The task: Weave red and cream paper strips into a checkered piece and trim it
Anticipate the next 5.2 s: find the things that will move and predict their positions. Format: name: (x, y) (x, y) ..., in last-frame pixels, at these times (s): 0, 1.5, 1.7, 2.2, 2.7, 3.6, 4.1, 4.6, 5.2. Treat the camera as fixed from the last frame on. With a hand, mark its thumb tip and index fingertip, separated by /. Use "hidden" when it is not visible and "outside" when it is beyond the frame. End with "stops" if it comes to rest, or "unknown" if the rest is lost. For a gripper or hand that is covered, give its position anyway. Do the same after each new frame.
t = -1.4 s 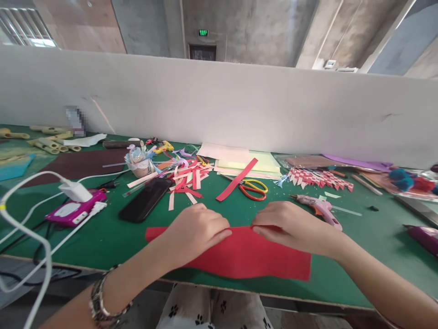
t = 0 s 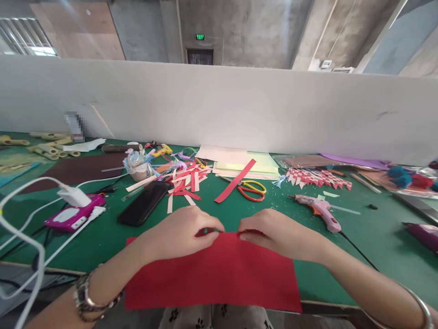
large red paper sheet: (214, 269) (222, 270) (226, 260) (248, 226) (221, 242) (223, 199) (219, 251) (230, 255) (231, 262)
left hand: (213, 232)/(219, 244) (236, 232)/(226, 245) (218, 225)/(213, 239) (153, 194)/(158, 198) (229, 221)/(214, 235) (227, 214)/(236, 205) (232, 185)/(228, 164) (226, 188)/(224, 198) (232, 197)/(230, 208)
right hand: (242, 235)/(249, 245) (241, 236)/(253, 246) (246, 231)/(257, 242) (275, 213)/(280, 225) (239, 217)/(245, 227) (240, 191)/(235, 197) (232, 226)/(222, 222) (230, 208)/(236, 200) (236, 203)/(239, 206)

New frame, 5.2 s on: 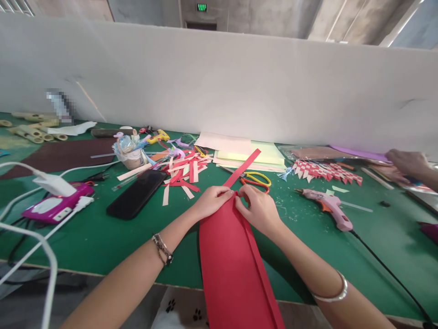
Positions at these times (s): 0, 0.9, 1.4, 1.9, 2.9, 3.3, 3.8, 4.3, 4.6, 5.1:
large red paper sheet: (231, 263) (225, 266) (223, 269) (231, 270) (226, 268) stops
left hand: (234, 191)/(232, 203) (236, 193)/(230, 206) (239, 194)/(237, 208) (236, 191)/(226, 203) (229, 187)/(217, 197) (232, 190)/(221, 201) (227, 185)/(214, 194) (227, 187)/(215, 195) (224, 184)/(212, 192) (224, 184)/(213, 194)
right hand: (238, 198)/(242, 200) (237, 197)/(243, 208) (239, 195)/(246, 209) (241, 195)/(245, 209) (235, 198)/(236, 214) (232, 204)/(240, 219) (232, 204)/(239, 217) (230, 210)/(240, 225) (233, 208)/(238, 223) (225, 212)/(234, 227)

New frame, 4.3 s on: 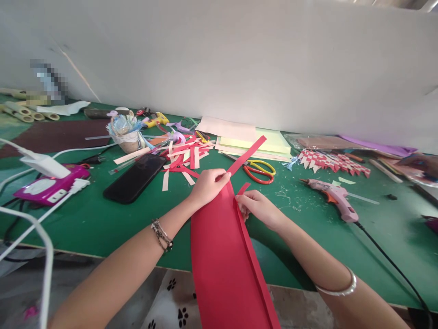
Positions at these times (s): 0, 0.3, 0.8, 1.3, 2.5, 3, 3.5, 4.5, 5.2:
large red paper sheet: (226, 252) (226, 253) (226, 252) (230, 249) (234, 242) (234, 241) (233, 235) (230, 231) (230, 228)
narrow red paper strip: (242, 205) (241, 203) (244, 203) (246, 194) (239, 196) (253, 195) (252, 193) (250, 193) (256, 194)
left hand: (230, 173)/(216, 182) (226, 170)/(213, 179) (226, 170)/(214, 180) (221, 164)/(209, 175) (213, 158)/(204, 171) (214, 160)/(206, 172) (209, 154)/(196, 167) (205, 151)/(192, 166) (200, 150)/(190, 164)
right hand: (232, 197)/(242, 213) (235, 196)/(240, 211) (227, 199)/(235, 214) (231, 195)/(239, 216) (233, 193)/(237, 210) (230, 198)/(234, 213) (234, 196)/(232, 207) (236, 194)/(246, 212) (233, 203)/(251, 219)

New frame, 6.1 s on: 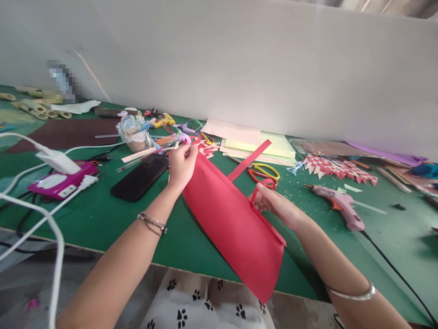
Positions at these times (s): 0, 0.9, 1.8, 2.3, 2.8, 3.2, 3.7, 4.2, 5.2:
large red paper sheet: (231, 218) (227, 208) (225, 201) (226, 202) (222, 195) (225, 200) (220, 195) (220, 193) (216, 192)
narrow red paper strip: (260, 186) (277, 179) (285, 186) (285, 181) (293, 180) (286, 178) (294, 177) (288, 169) (274, 166)
left hand: (195, 146)/(186, 160) (187, 143)/(179, 157) (183, 142)/(176, 155) (183, 143)/(176, 156) (175, 140)/(172, 155) (181, 143)/(176, 156) (172, 139)/(170, 153) (172, 140)/(169, 153) (167, 139)/(164, 153)
right hand: (254, 186)/(252, 207) (253, 188)/(258, 206) (258, 189)/(257, 199) (250, 195)/(252, 209) (262, 185)/(260, 197) (252, 195)/(263, 209) (262, 184)/(263, 198) (258, 190)/(264, 204) (262, 187)/(267, 200)

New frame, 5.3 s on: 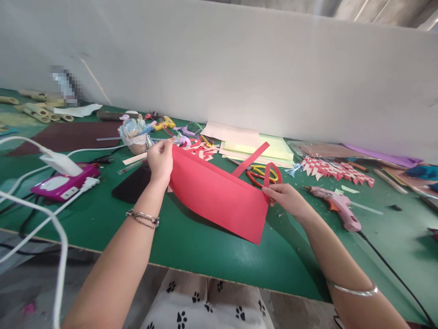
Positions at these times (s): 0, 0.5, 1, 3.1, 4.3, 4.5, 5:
large red paper sheet: (216, 193) (208, 184) (182, 156) (235, 127) (232, 112) stops
narrow red paper strip: (272, 167) (278, 169) (272, 166) (261, 166) (243, 123) (237, 128) (256, 120)
left hand: (169, 142)/(166, 155) (159, 141)/(158, 154) (144, 146)/(151, 150) (216, 139)/(216, 124) (237, 119)/(261, 119) (237, 126)/(263, 127) (251, 117)/(258, 118)
right hand: (260, 188)/(266, 201) (269, 182)/(269, 194) (259, 188)/(255, 192) (246, 188)/(236, 194) (240, 155)/(234, 141) (240, 153)/(231, 140) (250, 122)/(247, 126)

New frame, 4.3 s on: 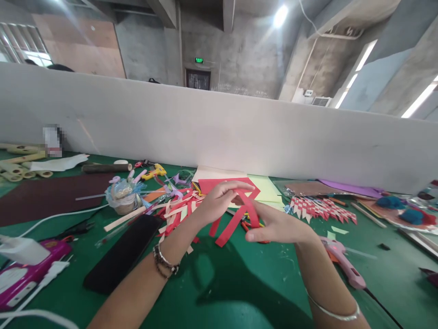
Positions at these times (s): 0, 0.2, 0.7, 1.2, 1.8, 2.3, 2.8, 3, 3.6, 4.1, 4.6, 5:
narrow red paper strip: (241, 196) (236, 201) (252, 191) (262, 198) (247, 201) (245, 203) (244, 210) (245, 209) (249, 211) (274, 242) (267, 206) (270, 200)
left hand: (236, 192)/(256, 192) (236, 199)/(260, 201) (248, 193)/(253, 185) (247, 208)/(241, 220) (238, 199)/(238, 212) (242, 208)/(232, 212) (244, 213)/(230, 218) (240, 203)/(227, 214) (242, 207)/(231, 218) (239, 201)/(232, 215) (262, 244)/(268, 223) (271, 250)/(265, 214)
right hand: (243, 233)/(233, 209) (242, 229)/(231, 208) (247, 195)/(244, 196) (259, 210)/(253, 188) (256, 202)/(258, 205) (255, 200)/(260, 206) (245, 214)/(247, 220) (250, 209)/(250, 216) (245, 215)/(251, 221) (239, 215)/(240, 218) (262, 188)/(251, 184) (276, 181)/(272, 169)

